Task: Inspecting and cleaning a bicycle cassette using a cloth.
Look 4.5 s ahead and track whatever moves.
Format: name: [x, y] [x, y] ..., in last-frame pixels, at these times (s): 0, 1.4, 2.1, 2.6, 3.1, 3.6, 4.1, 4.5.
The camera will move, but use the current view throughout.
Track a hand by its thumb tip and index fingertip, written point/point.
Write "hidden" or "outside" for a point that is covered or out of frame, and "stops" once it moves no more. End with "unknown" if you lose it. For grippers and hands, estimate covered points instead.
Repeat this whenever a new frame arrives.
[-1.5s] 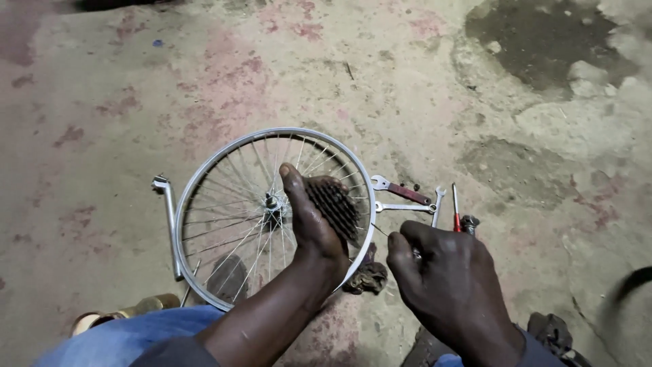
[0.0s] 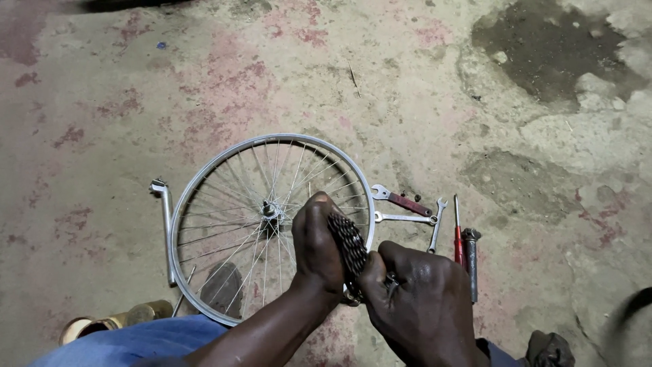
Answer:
rusty bicycle cassette: [347, 248] [359, 259] [354, 269] [367, 242] [357, 234] [349, 225] [355, 226] [355, 227]
silver-handled pliers: [391, 279] [406, 282] [400, 279] [431, 245] [430, 257] [429, 270] [431, 264] [442, 258]
left hand: [317, 207]/[334, 223] [346, 220]/[342, 227] [341, 211]/[336, 229] [335, 195]/[359, 217] [344, 198]/[353, 213] [329, 189]/[340, 205] [334, 190]/[351, 202] [335, 187]/[352, 201]
right hand: [379, 262]/[385, 281] [389, 264]/[387, 286] [376, 264]/[377, 289] [398, 236]/[410, 254] [420, 233]/[417, 266] [410, 257]/[420, 279] [406, 248]/[412, 273] [403, 249]/[410, 271]

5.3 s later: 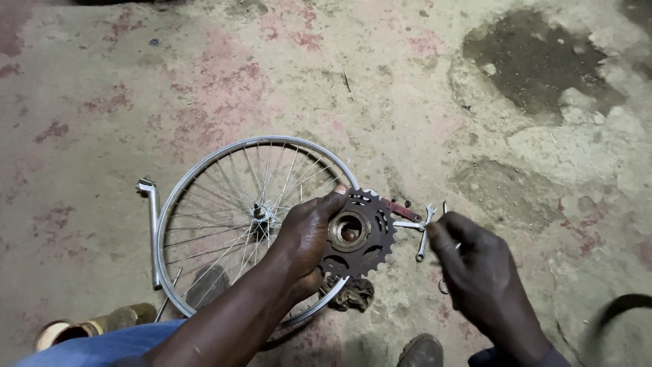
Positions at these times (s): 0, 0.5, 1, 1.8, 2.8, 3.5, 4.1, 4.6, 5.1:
rusty bicycle cassette: [351, 231] [344, 221] [375, 260] [352, 224] [360, 244] [352, 230] [338, 208] [348, 220] [360, 230]
silver-handled pliers: [455, 250] [437, 300] [424, 324] [439, 314] [450, 313] hidden hidden hidden hidden
left hand: [340, 193]/[350, 210] [339, 201]/[334, 199] [383, 228]/[389, 227] [352, 200]/[345, 188] [375, 218]/[369, 206] [357, 203]/[352, 192] [334, 186]/[316, 177] [360, 216]/[336, 185] [368, 221]/[353, 191]
right hand: [431, 232]/[428, 254] [433, 227]/[424, 235] [402, 246]/[394, 245] [418, 238]/[417, 250] [414, 243]/[411, 255] [407, 245]/[405, 253] [376, 278]/[375, 288] [416, 240]/[417, 248] [402, 243]/[402, 237]

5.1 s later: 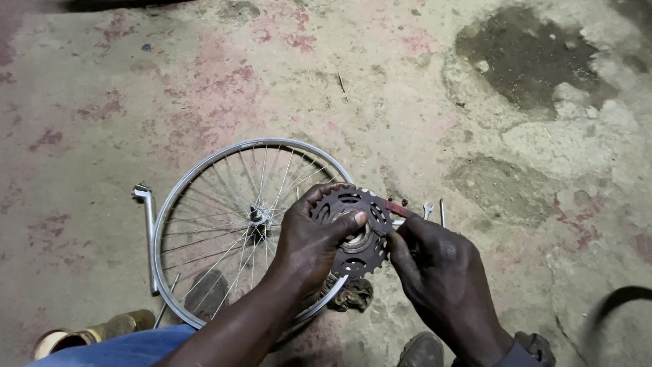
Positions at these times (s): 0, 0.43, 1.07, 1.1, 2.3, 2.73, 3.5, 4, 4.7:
rusty bicycle cassette: [352, 230] [350, 235] [353, 244] [353, 245] [361, 258] [362, 261] [359, 258] [352, 245] [352, 245]
left hand: [361, 222]/[346, 192] [364, 233]/[357, 200] [321, 198]/[366, 197] [322, 198]/[368, 199] [342, 218]/[376, 214] [347, 221]/[379, 216] [341, 218]/[372, 215] [325, 211]/[353, 213] [322, 207]/[348, 212]
right hand: [395, 243]/[395, 237] [383, 248]/[397, 260] [391, 241]/[397, 248] [392, 241]/[396, 244] [380, 236]/[383, 242] [381, 239]/[384, 235] [375, 247]/[382, 248] [379, 250]/[386, 247] [392, 234]/[396, 231]

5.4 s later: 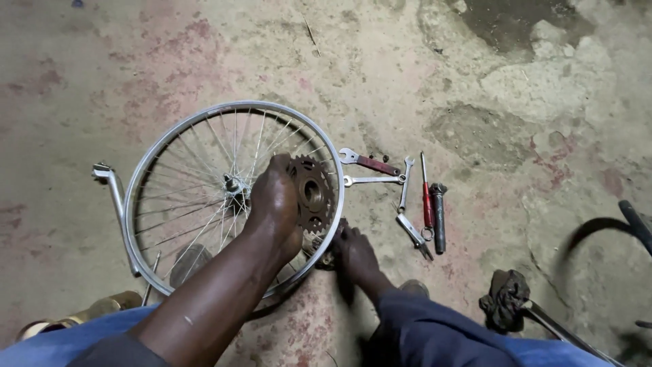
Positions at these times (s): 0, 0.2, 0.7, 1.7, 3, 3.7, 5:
rusty bicycle cassette: [311, 194] [306, 193] [324, 201] [333, 196] [325, 200] [314, 176] [320, 185]
dirty brown cloth: [328, 255] [328, 257] [399, 182] [355, 194] [415, 169] [363, 157] [394, 157]
left hand: [279, 150]/[285, 159] [278, 146]/[284, 159] [332, 160]/[358, 176] [347, 171]/[353, 181] [291, 138]/[346, 158] [290, 142]/[340, 164] [300, 147]/[322, 153]
right hand: [334, 254]/[334, 244] [336, 258]/[337, 255] [418, 141]/[409, 160] [395, 184]/[376, 176] [354, 231]/[365, 181] [313, 223]/[311, 215] [393, 154]/[375, 156]

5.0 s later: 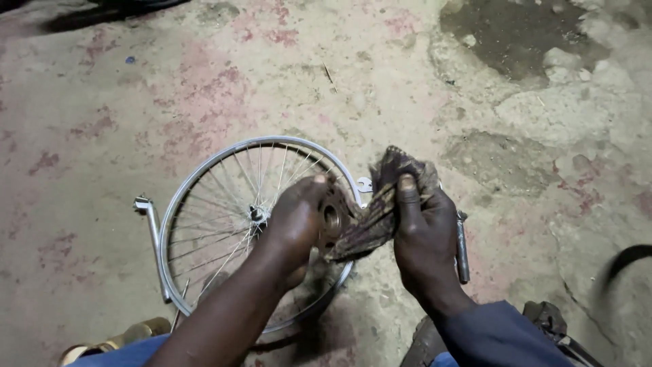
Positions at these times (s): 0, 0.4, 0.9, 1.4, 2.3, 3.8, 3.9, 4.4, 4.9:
rusty bicycle cassette: [332, 216] [321, 211] [315, 207] [347, 215] [327, 210] [332, 214] [331, 214] [335, 216] [333, 220]
dirty brown cloth: [382, 204] [333, 251] [333, 237] [398, 216] [359, 217] [391, 206] [371, 214] [371, 244] [363, 234]
left hand: [311, 180]/[334, 185] [302, 180]/[322, 176] [281, 166]/[322, 183] [315, 175]/[364, 169] [312, 180]/[337, 163] [309, 182]/[340, 171] [309, 183]/[341, 171] [313, 183]/[344, 176] [319, 183]/[352, 183]
right hand: [402, 185]/[385, 186] [342, 237]/[335, 220] [339, 243]/[332, 227] [387, 189]/[379, 195] [345, 224]/[344, 216] [374, 198]/[381, 210] [374, 197]/[370, 215] [365, 205]/[375, 207] [358, 221]/[353, 207]

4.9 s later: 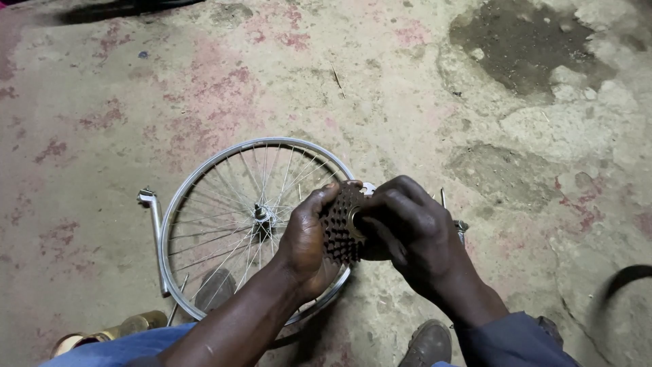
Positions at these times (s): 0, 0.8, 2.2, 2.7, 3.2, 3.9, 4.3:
rusty bicycle cassette: [344, 223] [334, 216] [342, 227] [332, 228] [334, 234] [330, 212] [333, 227]
dirty brown cloth: [375, 240] [361, 245] [360, 260] [354, 248] [355, 267] [365, 238] [371, 241]
left hand: [332, 186]/[365, 187] [321, 186]/[340, 176] [332, 199]/[346, 189] [325, 191]/[347, 195] [335, 196]/[347, 208] [320, 177]/[333, 185] [317, 191]/[340, 188]
right hand: [370, 226]/[366, 211] [361, 246]/[354, 213] [352, 233]/[351, 228] [357, 249]/[343, 245] [352, 251]/[353, 248] [385, 238]/[396, 236] [384, 236]/[386, 215]

